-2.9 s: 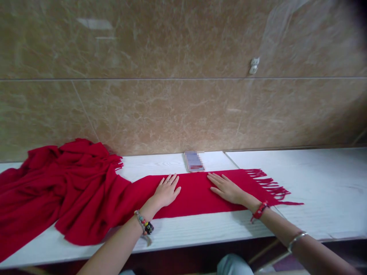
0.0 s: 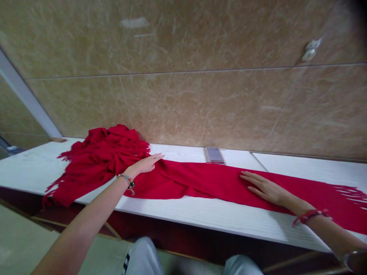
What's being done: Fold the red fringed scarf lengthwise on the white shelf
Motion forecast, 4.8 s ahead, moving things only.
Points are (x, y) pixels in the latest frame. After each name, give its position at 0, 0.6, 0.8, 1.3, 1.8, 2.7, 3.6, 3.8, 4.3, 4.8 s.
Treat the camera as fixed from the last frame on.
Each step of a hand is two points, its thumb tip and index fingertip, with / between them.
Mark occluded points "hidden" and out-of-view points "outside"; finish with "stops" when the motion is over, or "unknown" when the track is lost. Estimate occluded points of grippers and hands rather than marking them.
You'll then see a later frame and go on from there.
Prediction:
left hand: (153, 164)/(164, 156) (148, 164)/(156, 161) (144, 158)/(150, 155) (138, 187)/(143, 182) (142, 186)/(154, 181) (151, 193)/(157, 191) (199, 186)/(201, 173) (201, 187)/(202, 173) (199, 187)/(196, 169) (207, 184)/(203, 168)
right hand: (248, 188)/(240, 177) (206, 185)/(193, 177) (210, 184)/(193, 177) (209, 196)/(197, 191) (214, 200)/(202, 195) (215, 200)/(209, 202) (212, 195)/(206, 176) (212, 196)/(206, 179) (228, 186)/(226, 172) (268, 183)/(263, 171)

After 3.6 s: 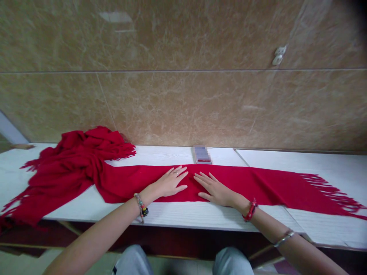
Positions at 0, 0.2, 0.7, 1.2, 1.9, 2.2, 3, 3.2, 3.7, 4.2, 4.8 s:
red fringed scarf: (186, 184) (185, 183) (183, 182) (185, 182) (184, 183) (183, 182) (180, 183) stops
left hand: (186, 186)/(188, 173) (188, 187)/(189, 173) (186, 188)/(183, 169) (194, 184)/(190, 168) (207, 182)/(203, 168) (205, 180)/(200, 168) (162, 171)/(161, 163) (153, 168)/(154, 164) (148, 179)/(154, 166) (149, 192)/(158, 176) (144, 198)/(153, 196)
right hand: (198, 195)/(193, 176) (198, 196)/(192, 179) (213, 184)/(211, 171) (249, 178)/(245, 166) (283, 173)/(279, 166) (222, 178)/(216, 166) (172, 183)/(170, 170) (173, 184)/(171, 171) (173, 184)/(170, 173) (171, 189)/(167, 177) (169, 203)/(165, 202)

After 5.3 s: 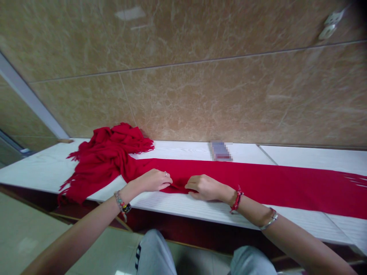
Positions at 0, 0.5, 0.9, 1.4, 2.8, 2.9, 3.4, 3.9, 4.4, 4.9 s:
left hand: (168, 184)/(170, 187) (168, 188)/(169, 189) (163, 187)/(166, 188) (161, 190)/(164, 192) (163, 189)/(172, 187) (166, 190)/(171, 188) (167, 190)/(170, 193) (176, 190)/(183, 192) (184, 183)/(189, 175) (169, 195)/(176, 184)
right hand: (190, 193)/(187, 192) (192, 191)/(190, 193) (193, 192)/(192, 194) (196, 198)/(191, 197) (194, 203)/(186, 195) (193, 201)/(185, 192) (196, 196)/(195, 199) (197, 200)/(189, 202) (198, 204)/(187, 202) (197, 202)/(188, 197)

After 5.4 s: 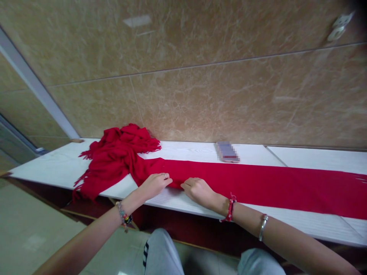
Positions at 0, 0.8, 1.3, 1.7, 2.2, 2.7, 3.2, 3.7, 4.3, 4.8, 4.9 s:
left hand: (166, 182)/(169, 184) (161, 193)/(171, 190) (162, 194)/(170, 189) (168, 181)/(170, 183) (175, 187)/(176, 172) (189, 195)/(194, 179) (178, 189)/(182, 189) (177, 191)/(184, 193) (184, 182)/(188, 181) (189, 178)/(191, 169) (189, 182)/(193, 172)
right hand: (184, 190)/(183, 190) (178, 184)/(173, 182) (173, 174)/(167, 166) (178, 184)/(173, 171) (196, 181)/(193, 167) (203, 190)/(197, 180) (197, 195)/(193, 192) (195, 196)/(193, 198) (196, 199)/(192, 200) (197, 198)/(190, 198) (198, 198)/(189, 196)

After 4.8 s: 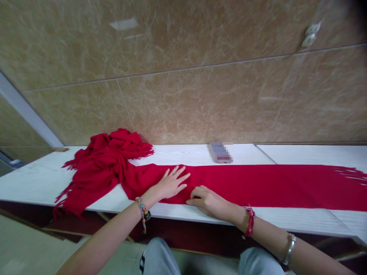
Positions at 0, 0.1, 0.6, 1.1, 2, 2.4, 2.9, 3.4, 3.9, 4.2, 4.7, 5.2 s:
red fringed scarf: (198, 183) (198, 182) (199, 184) (195, 182) (205, 180) (203, 180) (205, 179) (205, 178) (207, 178) (209, 181) (228, 173) (216, 173)
left hand: (183, 183)/(186, 173) (184, 187)/(187, 176) (188, 181)/(188, 170) (186, 184)/(184, 168) (227, 180)/(225, 168) (198, 178)/(200, 167) (224, 171)/(230, 169) (239, 164)/(247, 162) (243, 161)/(246, 160) (243, 157)/(245, 156) (267, 131)/(267, 129) (276, 157)/(278, 154)
right hand: (192, 203)/(186, 204) (193, 204)/(184, 203) (196, 191)/(195, 175) (227, 180)/(223, 169) (302, 169)/(293, 162) (277, 173)/(271, 164) (264, 187)/(260, 180) (275, 198)/(264, 194) (274, 193)/(273, 196) (283, 195)/(280, 199) (328, 170)/(314, 163) (335, 192)/(311, 180)

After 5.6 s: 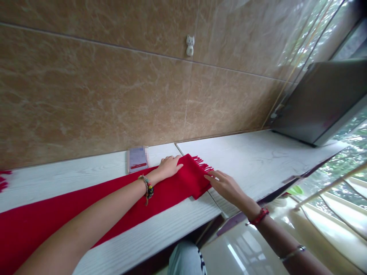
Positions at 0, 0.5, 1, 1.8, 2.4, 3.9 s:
red fringed scarf: (118, 206) (118, 212) (110, 211) (122, 207) (125, 207) (145, 196)
left hand: (181, 166)/(181, 158) (172, 161)/(174, 154) (135, 171)/(142, 170) (171, 172)/(171, 167) (177, 168)/(178, 168) (210, 155)/(214, 151)
right hand: (211, 180)/(204, 178) (213, 180)/(204, 175) (197, 200)/(190, 194) (227, 171)/(220, 166) (195, 200)/(186, 198) (243, 176)/(236, 177)

